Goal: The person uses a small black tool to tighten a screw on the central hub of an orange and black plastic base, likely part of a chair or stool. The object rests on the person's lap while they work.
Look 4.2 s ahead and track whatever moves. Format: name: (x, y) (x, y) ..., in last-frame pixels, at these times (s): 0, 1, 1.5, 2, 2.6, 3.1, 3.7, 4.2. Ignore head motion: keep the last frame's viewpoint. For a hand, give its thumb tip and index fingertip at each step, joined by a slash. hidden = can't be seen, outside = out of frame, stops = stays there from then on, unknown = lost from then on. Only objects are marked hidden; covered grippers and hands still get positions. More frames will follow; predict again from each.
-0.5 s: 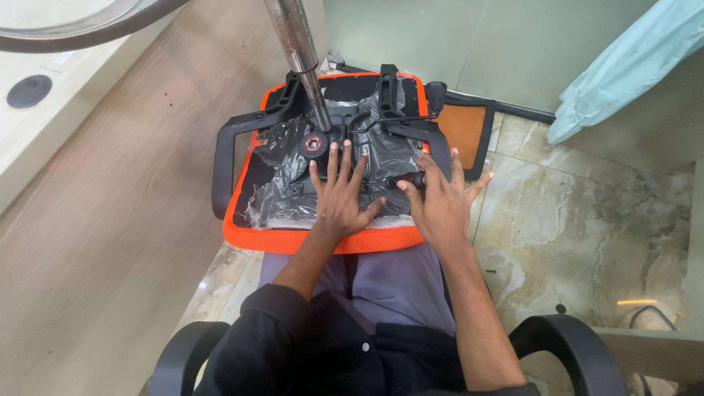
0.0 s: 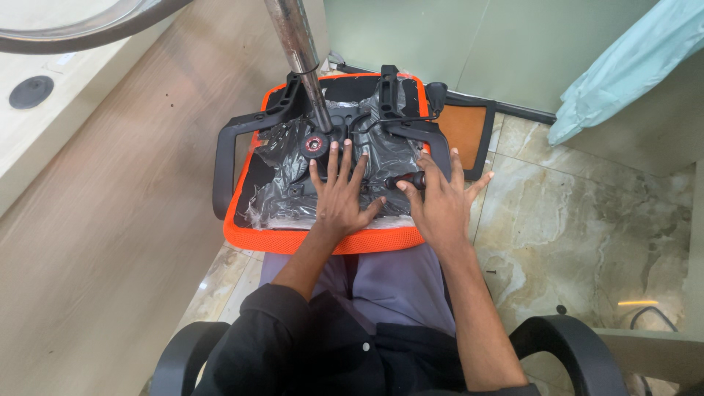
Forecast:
small black screwdriver: (405, 180) (369, 180) (369, 198) (371, 206) (371, 187) (376, 187) (379, 194) (380, 196)
left hand: (384, 201)/(363, 155) (361, 191)/(365, 182) (365, 196)/(368, 188) stops
right hand: (399, 186)/(422, 163) (363, 189)/(363, 163) (379, 209)/(368, 191) (374, 208)/(370, 194) (367, 192)/(380, 179) (366, 192)/(384, 174) (374, 202)/(395, 192) (375, 202)/(395, 193)

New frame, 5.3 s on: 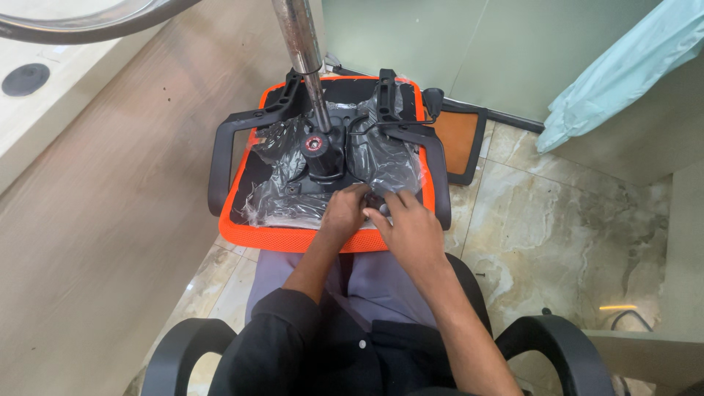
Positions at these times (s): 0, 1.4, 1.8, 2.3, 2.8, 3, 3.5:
right hand: (370, 211)/(385, 196) (372, 202)/(394, 196) (375, 196)/(401, 197) (374, 200)/(400, 200) (377, 197)/(400, 198) (367, 211)/(381, 187) (369, 213)/(385, 183)

